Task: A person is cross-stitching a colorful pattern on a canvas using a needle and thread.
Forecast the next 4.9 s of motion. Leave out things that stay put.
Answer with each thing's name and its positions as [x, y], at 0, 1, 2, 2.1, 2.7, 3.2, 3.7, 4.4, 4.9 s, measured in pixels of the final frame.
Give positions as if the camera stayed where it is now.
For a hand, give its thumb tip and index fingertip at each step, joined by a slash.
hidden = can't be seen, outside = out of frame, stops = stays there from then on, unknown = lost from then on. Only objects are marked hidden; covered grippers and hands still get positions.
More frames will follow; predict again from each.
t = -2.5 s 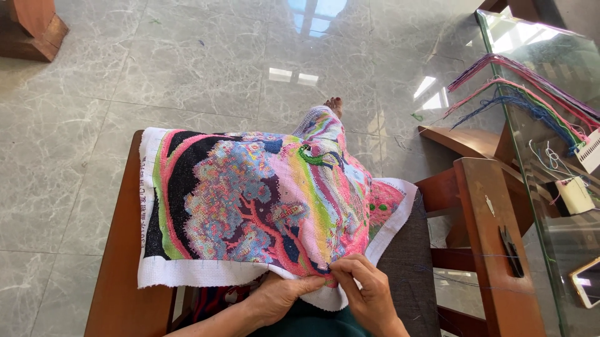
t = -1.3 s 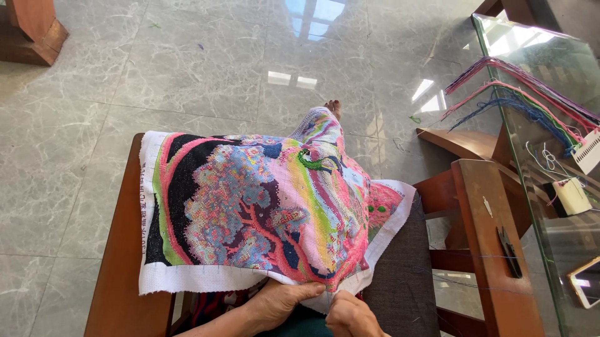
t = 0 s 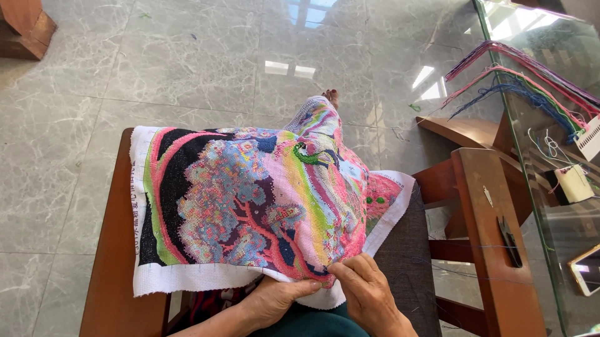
sewing needle with thread: [327, 268] [326, 267] [324, 268] [324, 267] [325, 265] [324, 265] [330, 260] [323, 286] [330, 297]
left hand: [323, 280]/[329, 255] [320, 269]/[312, 239] [319, 270]/[313, 241] [320, 269]/[315, 241] [320, 268]/[314, 241] [318, 267]/[313, 239] [324, 273]/[323, 241] [326, 285]/[327, 271] [323, 281]/[321, 253]
right hand: [340, 275]/[331, 268] [331, 260]/[327, 269] [325, 261]/[328, 273] [328, 261]/[328, 270] [332, 260]/[321, 265] [332, 259]/[321, 265] [337, 258]/[330, 254] [329, 312]/[328, 303] [337, 305]/[333, 307]

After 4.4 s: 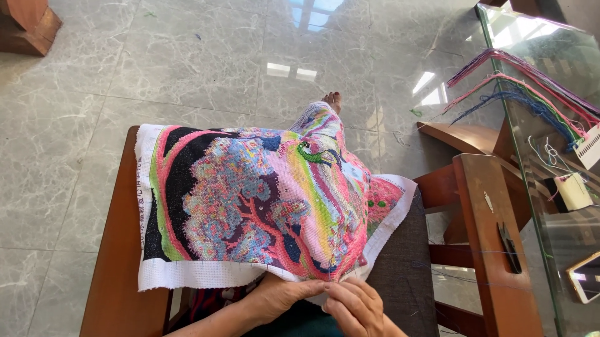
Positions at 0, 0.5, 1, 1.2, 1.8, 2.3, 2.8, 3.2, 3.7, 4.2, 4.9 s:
sewing needle with thread: [325, 286] [333, 297] [343, 267] [347, 261] [345, 263] [362, 246] [330, 276] [325, 269] stops
left hand: [327, 286]/[329, 271] [325, 281]/[323, 254] [322, 281]/[323, 251] [322, 279]/[325, 252] [322, 279]/[324, 251] [325, 278]/[320, 248] [325, 277]/[330, 257] [326, 279]/[326, 253] [324, 280]/[323, 250] [318, 275]/[334, 271] [316, 265]/[320, 250]
right hand: [331, 312]/[330, 303] [340, 304]/[336, 306] [353, 264]/[348, 259] [355, 260]/[352, 257] [353, 264]/[350, 260] [366, 251]/[366, 249] [341, 285]/[335, 274] [343, 282]/[328, 270] [340, 276]/[329, 267] [331, 279]/[327, 266] [337, 272]/[328, 265]

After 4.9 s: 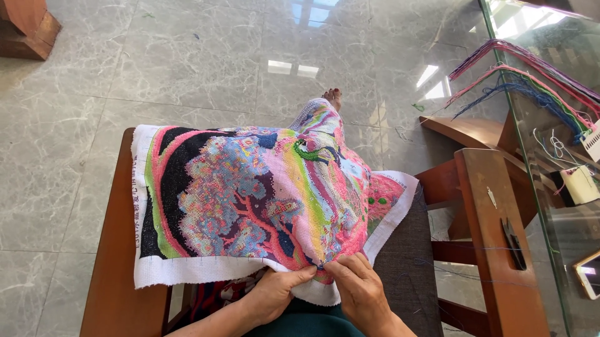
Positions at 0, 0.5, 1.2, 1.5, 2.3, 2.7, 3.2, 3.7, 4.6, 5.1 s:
sewing needle with thread: [322, 266] [320, 266] [329, 269] [322, 266] [326, 265] [324, 261] [329, 298] [329, 273] stops
left hand: [315, 265]/[320, 250] [316, 269]/[325, 270] [324, 271]/[326, 244] [330, 278]/[326, 247] [327, 279]/[320, 247] [330, 279]/[326, 249] [327, 280]/[326, 257] [326, 279]/[330, 255] [329, 279]/[332, 254] [328, 277]/[328, 257]
right hand: [335, 272]/[327, 265] [332, 272]/[326, 266] [335, 270]/[334, 254] [328, 275]/[326, 265] [335, 264]/[329, 262] [332, 264]/[325, 260] [330, 305]/[329, 306] [339, 281]/[333, 273] [339, 278]/[333, 270] [343, 281]/[331, 271]

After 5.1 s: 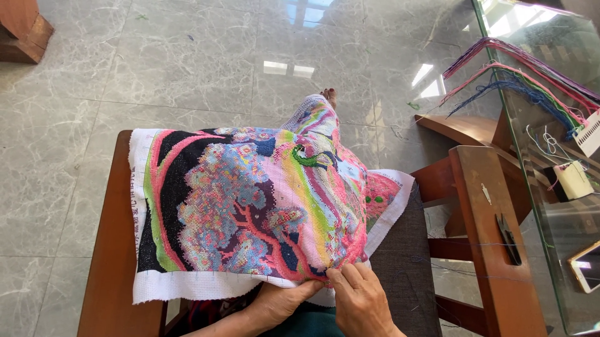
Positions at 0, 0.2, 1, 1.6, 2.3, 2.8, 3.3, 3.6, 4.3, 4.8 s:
sewing needle with thread: [326, 271] [326, 271] [321, 270] [329, 270] [319, 266] [324, 259] [333, 249] [334, 273] [322, 280] [325, 273]
left hand: [326, 278]/[325, 258] [326, 279]/[324, 260] [316, 264]/[325, 254] [326, 278]/[329, 256] [327, 284]/[323, 251] [328, 283]/[322, 247] [325, 283]/[319, 248] stops
right hand: [340, 282]/[329, 272] [336, 280]/[328, 270] [331, 275]/[326, 268] [336, 273]/[333, 271] [327, 273]/[318, 266] [328, 259]/[327, 260] [338, 250]/[338, 251] [339, 273]/[338, 270] [338, 285]/[329, 277] [342, 282]/[328, 272]

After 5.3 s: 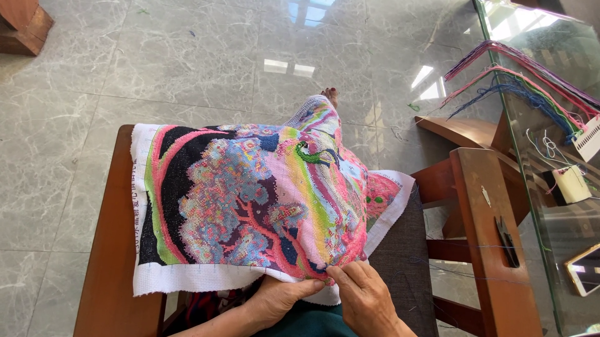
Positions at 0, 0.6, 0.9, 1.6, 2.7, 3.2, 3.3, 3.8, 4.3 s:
sewing needle with thread: [325, 269] [323, 267] [323, 267] [331, 271] [336, 293] [338, 277] [337, 274] [332, 269] [332, 269]
left hand: [325, 281]/[324, 250] [317, 265]/[324, 253] [318, 266]/[323, 247] [329, 280]/[331, 257] [330, 281]/[327, 253] [328, 282]/[336, 262] [328, 282]/[336, 263] [327, 282]/[335, 259] [327, 282]/[329, 254]
right hand: [342, 278]/[328, 268] [336, 274]/[328, 266] [335, 273]/[328, 266] [336, 271]/[338, 269] [343, 292]/[343, 285] [345, 281]/[343, 278] [343, 279]/[341, 273] [341, 280]/[336, 269] [341, 281]/[335, 270]

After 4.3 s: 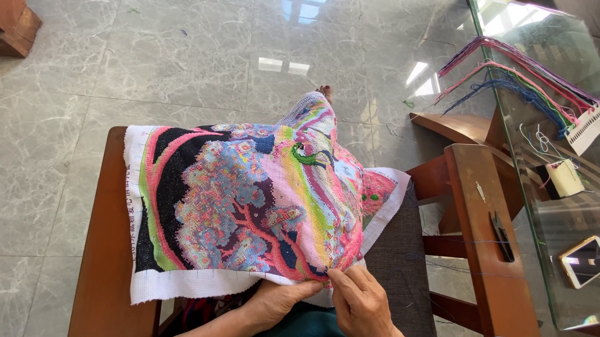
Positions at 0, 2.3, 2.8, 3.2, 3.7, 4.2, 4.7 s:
colorful cross-stitch canvas: [267, 207] [262, 198] [268, 196] [263, 190] [267, 182] stops
small silver needle threader: [480, 191] [480, 191] [480, 191] [480, 191] [480, 191] [480, 191] [466, 186]
left hand: [323, 282]/[324, 254] [316, 268]/[308, 239] [312, 255]/[310, 235] [297, 242]/[303, 239] [314, 328]/[324, 318] [296, 267]/[300, 271] [305, 273]/[306, 268]

